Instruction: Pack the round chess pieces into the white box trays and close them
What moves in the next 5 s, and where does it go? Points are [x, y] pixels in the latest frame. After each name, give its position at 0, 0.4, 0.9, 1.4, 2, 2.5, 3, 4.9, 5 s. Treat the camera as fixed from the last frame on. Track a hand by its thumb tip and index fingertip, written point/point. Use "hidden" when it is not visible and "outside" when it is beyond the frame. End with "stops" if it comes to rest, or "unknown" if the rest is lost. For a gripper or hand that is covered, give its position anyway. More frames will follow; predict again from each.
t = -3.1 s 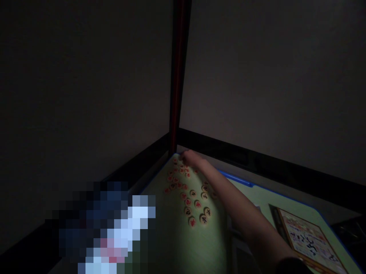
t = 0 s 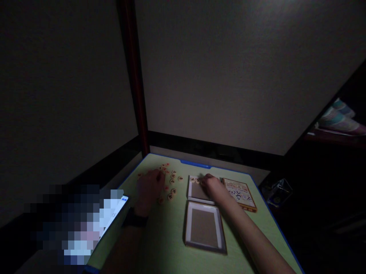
round wooden chess piece: hidden hidden hidden hidden hidden [152, 163] [189, 181] [196, 182] [206, 177]
left hand: [160, 173]/[159, 179] [158, 173]/[156, 179] [146, 176]/[146, 179] [145, 180]/[148, 182] [144, 178]/[148, 180] [149, 177]/[151, 180] [157, 179]/[159, 178] [158, 196]/[159, 192] unknown
right hand: [204, 184]/[202, 187] [205, 183]/[203, 187] [201, 182]/[197, 185] [183, 184]/[179, 189] [157, 172]/[152, 172] [155, 170]/[152, 165] [190, 184]/[189, 180] [198, 187]/[194, 181] [206, 183]/[203, 180]

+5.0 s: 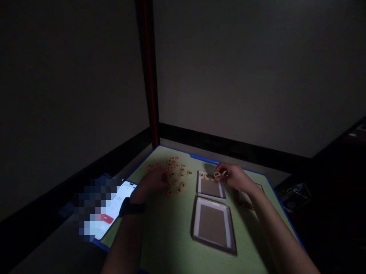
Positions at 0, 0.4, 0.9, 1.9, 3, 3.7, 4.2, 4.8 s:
round wooden chess piece: [189, 173] [189, 173] [189, 173] [189, 173] [186, 168] [203, 179] stops
right hand: [216, 180]/[214, 176] [219, 182]/[218, 182] [220, 180]/[218, 181] [220, 179]/[219, 182] [191, 172]/[187, 171] [208, 185]/[203, 183] [230, 179]/[221, 173] [225, 180]/[217, 179]

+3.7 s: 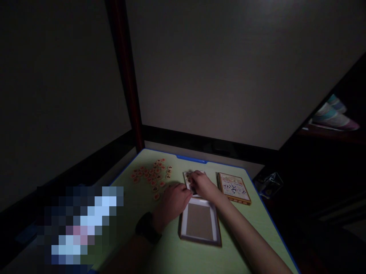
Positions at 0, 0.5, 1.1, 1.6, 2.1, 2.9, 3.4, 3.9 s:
left hand: [190, 195]/[189, 200] [186, 192]/[186, 196] [190, 197]/[188, 200] [190, 196]/[188, 200] [190, 197]/[187, 198] [190, 198]/[187, 198] [188, 199]/[188, 200] [156, 176]/[155, 180]
right hand: [195, 184]/[189, 182] [214, 175]/[206, 170] [211, 176]/[203, 176] [210, 176]/[203, 177] [209, 176]/[204, 177] [209, 178]/[203, 177] [210, 179]/[203, 179] [205, 172]/[201, 174]

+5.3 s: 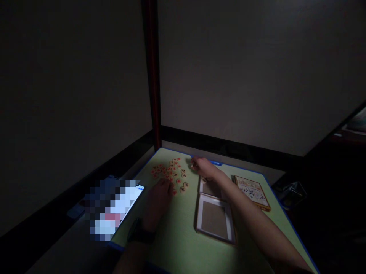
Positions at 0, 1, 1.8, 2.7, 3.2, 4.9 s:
round wooden chess piece: [193, 166] hidden hidden [208, 181] stops
round wooden chess piece: [184, 174] [187, 177] [214, 183] [212, 183] [213, 183] hidden
left hand: [170, 185]/[170, 189] [186, 177]/[185, 178] [211, 185]/[212, 185] [200, 185]/[200, 182] [219, 205]/[218, 206] unknown

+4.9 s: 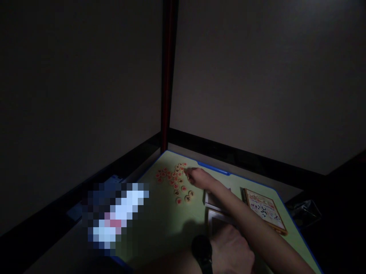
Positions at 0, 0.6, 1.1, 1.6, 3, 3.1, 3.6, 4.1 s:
round wooden chess piece: [186, 173] [201, 180] [216, 188] [226, 194] hidden hidden hidden [226, 195]
round wooden chess piece: hidden [174, 185] hidden hidden [210, 194] stops
right hand: [192, 179]/[187, 179] [178, 197]/[174, 194] [217, 190]/[211, 186] [228, 197]/[223, 194] [216, 200]/[211, 199] [216, 200]/[212, 199] [219, 191]/[214, 192] [228, 184]/[223, 180]

